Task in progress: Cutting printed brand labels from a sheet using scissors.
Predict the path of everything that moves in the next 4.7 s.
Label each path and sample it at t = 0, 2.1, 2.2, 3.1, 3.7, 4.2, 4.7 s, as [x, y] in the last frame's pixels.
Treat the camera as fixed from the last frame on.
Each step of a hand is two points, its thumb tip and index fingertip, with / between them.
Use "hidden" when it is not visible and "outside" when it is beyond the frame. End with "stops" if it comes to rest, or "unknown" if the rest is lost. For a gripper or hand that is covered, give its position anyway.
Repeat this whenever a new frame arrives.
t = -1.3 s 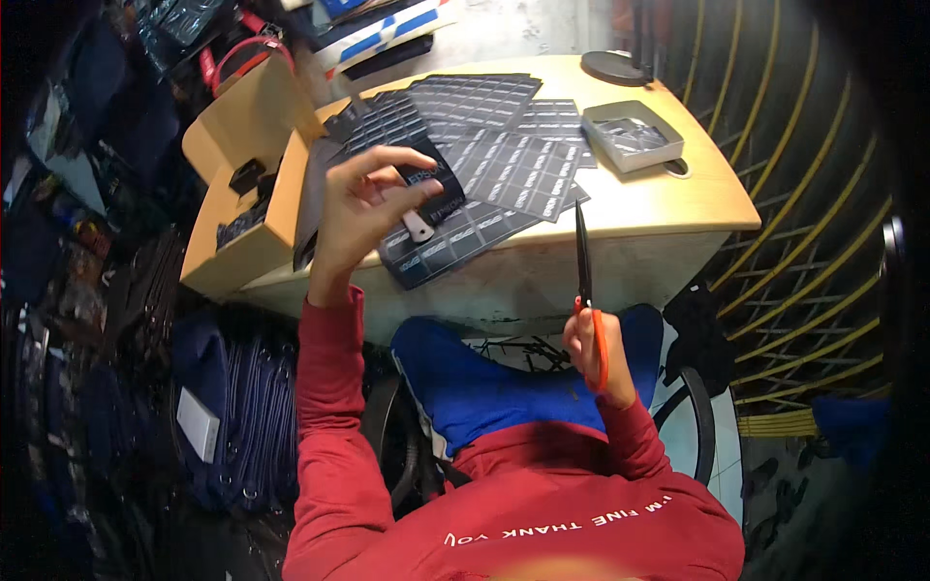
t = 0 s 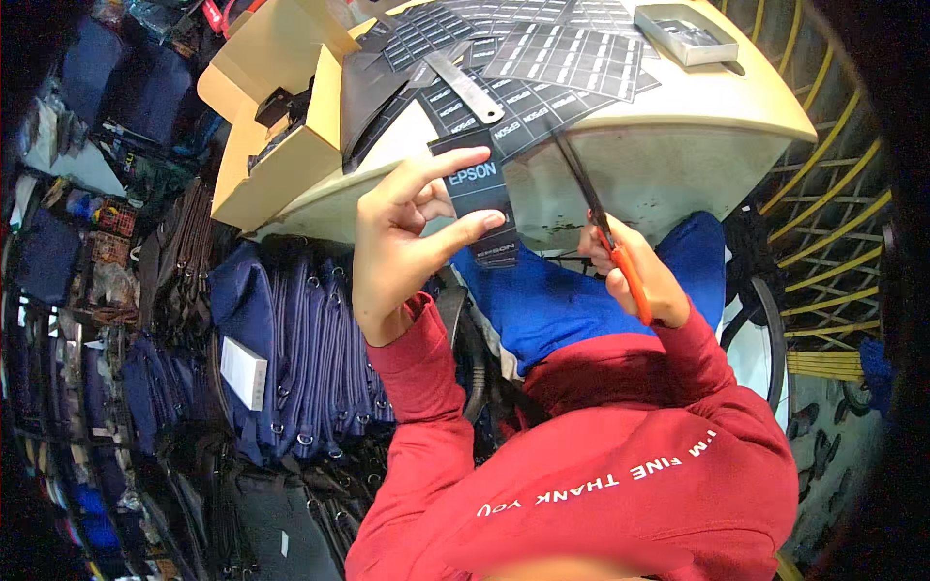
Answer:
orange-handled scissors: [603, 228] [585, 284] [585, 284] [581, 285] [575, 284] [576, 286] [605, 259]
black EPSON label strip: [481, 200] [492, 274] [493, 274] [489, 279] [485, 281] [485, 285] [472, 304]
left hand: [492, 224]/[480, 157] [491, 301]/[516, 232] [492, 301]/[517, 232] [486, 304]/[512, 237] [485, 311]/[511, 239] [483, 315]/[509, 245] [478, 306]/[502, 219]
right hand: [596, 278]/[584, 247] [595, 327]/[606, 314] [596, 328]/[607, 314] [584, 318]/[606, 308] [578, 318]/[610, 309] [584, 319]/[620, 307] [608, 291]/[641, 288]

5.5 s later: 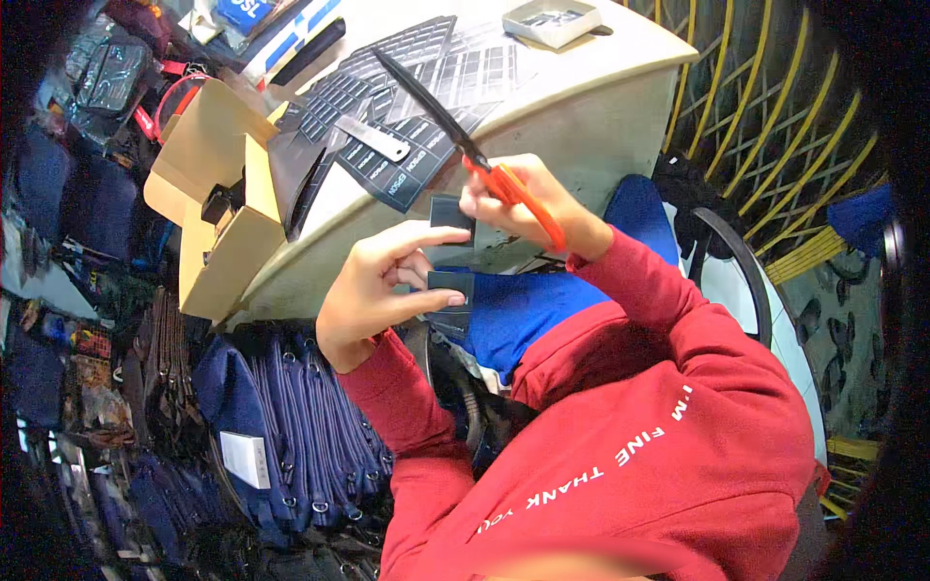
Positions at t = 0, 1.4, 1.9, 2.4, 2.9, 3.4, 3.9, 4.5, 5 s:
orange-handled scissors: [475, 157] [486, 140] [546, 212] [552, 234] [537, 236] [533, 235] stops
black EPSON label strip: [450, 302] [440, 217] [389, 245] [411, 256] [437, 263] stops
left hand: [456, 305]/[462, 241] [458, 242]/[437, 184] [406, 258]/[374, 194] [421, 278]/[401, 205] [443, 287]/[434, 213] [445, 286]/[437, 212] stops
right hand: [469, 202]/[474, 205] [462, 185]/[469, 198] [548, 248]/[553, 244] [583, 272]/[571, 259] [559, 266]/[575, 264] [556, 263]/[571, 265] stops

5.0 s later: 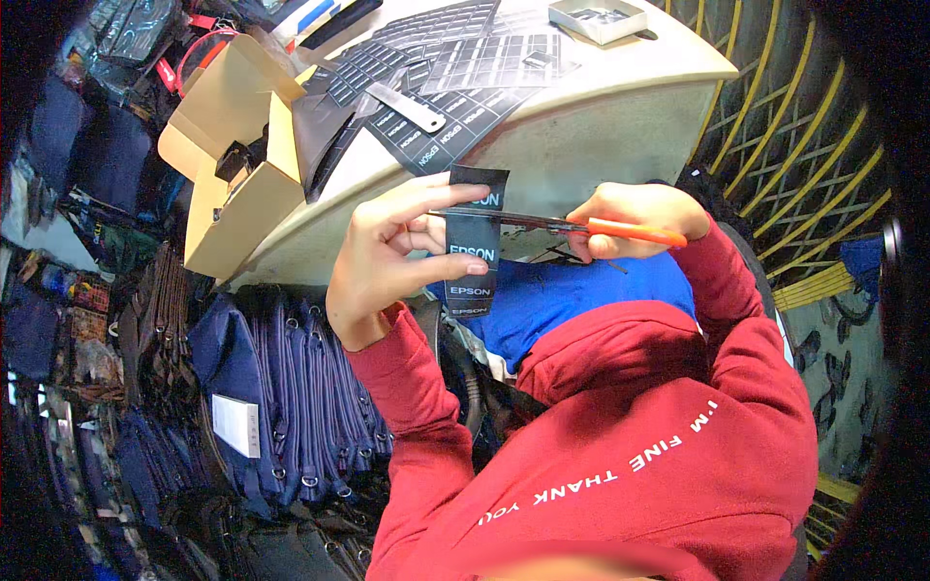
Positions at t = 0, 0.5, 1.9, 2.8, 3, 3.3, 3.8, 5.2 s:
orange-handled scissors: [562, 225] [561, 227] [568, 230] [558, 104] [559, 46] [569, 35] [511, 127] [562, 237]
black EPSON label strip: [474, 241] [472, 243] [467, 273] [489, 272] [479, 259] [465, 258] [474, 240] [463, 245]
single black EPSON label: hidden hidden [475, 184] [505, 168] [523, 85] hidden hidden hidden
left hand: [476, 265]/[477, 192] [475, 268]/[477, 193] [473, 270]/[473, 190] [490, 265]/[498, 177] [482, 254]/[479, 183] [468, 240]/[427, 190] [474, 215]/[430, 180] [475, 264]/[471, 186]
right hand: [585, 256]/[592, 255] [577, 251]/[598, 254] [585, 260]/[614, 252] [529, 157]/[529, 146] [546, 83]/[544, 77] [567, 66]/[575, 51] [494, 193]/[494, 180] [586, 277]/[593, 271]

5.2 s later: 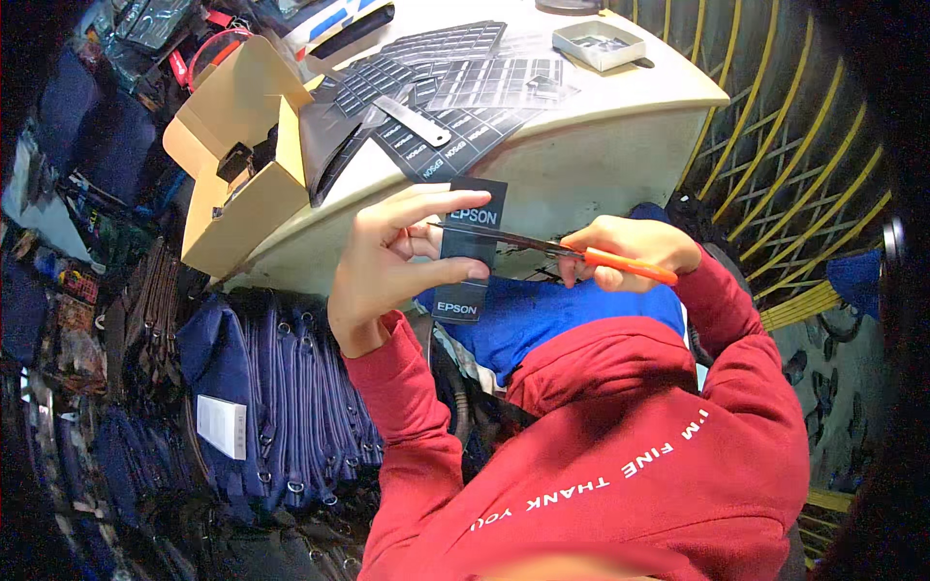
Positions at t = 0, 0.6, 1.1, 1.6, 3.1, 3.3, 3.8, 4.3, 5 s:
orange-handled scissors: [559, 250] [559, 254] [560, 254] [560, 254] [556, 257] [555, 257] [562, 249] [576, 155] [585, 56]
black EPSON label strip: [468, 251] [472, 255] [472, 255] [473, 256] [471, 259] [471, 258] [458, 278] [482, 286] [483, 274]
single black EPSON label: hidden hidden hidden hidden hidden hidden [467, 194] [507, 207] [560, 87]
left hand: [478, 271]/[479, 196] [480, 276]/[484, 203] [481, 277]/[483, 203] [480, 277]/[485, 205] [479, 281]/[484, 206] [478, 280]/[483, 206] [474, 271]/[475, 189] [498, 279]/[509, 205] [490, 261]/[463, 196]
right hand: [582, 286]/[588, 284] [581, 288]/[590, 286] [579, 287]/[587, 286] [578, 287]/[588, 285] [576, 285]/[598, 280] [574, 286]/[597, 281] [569, 275]/[603, 273] [554, 208]/[560, 213] [570, 81]/[577, 86]

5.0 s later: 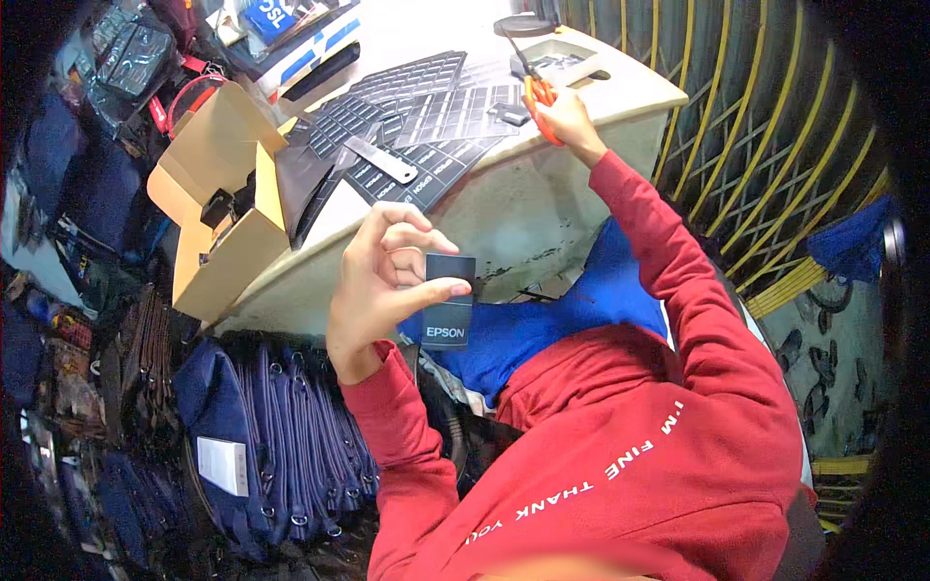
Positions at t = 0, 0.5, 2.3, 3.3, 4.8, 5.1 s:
orange-handled scissors: [532, 77] [483, 193] [496, 233] [514, 196] [539, 260] [531, 264]
black EPSON label strip: [448, 302] [433, 275] [454, 244] [450, 232] [416, 256] [438, 267]
left hand: [453, 289]/[421, 232] [438, 262]/[427, 236] [434, 257]/[449, 238] [439, 250]/[426, 204] [423, 302]/[409, 222] [439, 315]/[433, 237]
right hand: [520, 104]/[528, 108] [477, 230]/[473, 233] [472, 259]/[475, 237] [459, 232]/[464, 218] [572, 300]/[568, 286] [572, 298]/[576, 291]

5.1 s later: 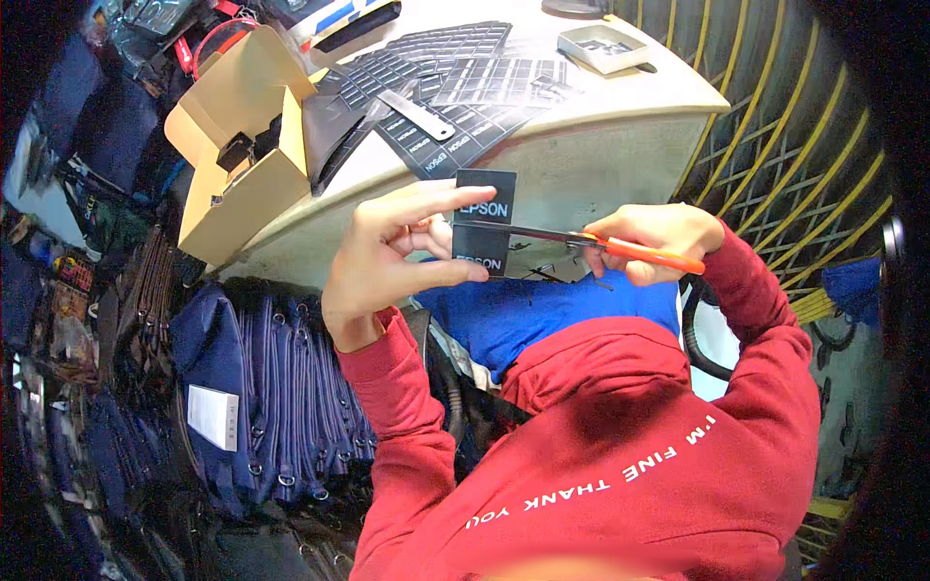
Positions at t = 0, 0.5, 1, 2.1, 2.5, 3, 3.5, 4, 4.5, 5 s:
orange-handled scissors: [575, 238] [575, 244] [575, 244] [572, 249] [572, 250] [570, 247] [577, 205] [555, 169] [564, 152] [622, 116]
black EPSON label strip: [482, 224] [491, 231] [490, 231] [489, 235] [491, 236] [485, 236] [469, 216] [511, 205] [520, 188] [579, 136]
single black EPSON label: hidden hidden hidden hidden hidden hidden [459, 157] [505, 160] hidden hidden
left hand: [474, 276]/[482, 191] [480, 278]/[495, 199] [480, 279]/[491, 199] [480, 285]/[491, 203] [480, 285]/[491, 207] [477, 283]/[490, 203] [472, 237]/[461, 152] [508, 228]/[502, 157] [523, 206]/[516, 157] [538, 141]/[523, 116]
right hand: [614, 280]/[613, 275] [611, 281]/[614, 280] [601, 279]/[614, 276] [600, 280]/[615, 279] [599, 279]/[619, 275] [596, 281]/[617, 273] [578, 247]/[599, 259] [527, 226]/[539, 224] [533, 199]/[542, 201] [589, 145]/[595, 150]

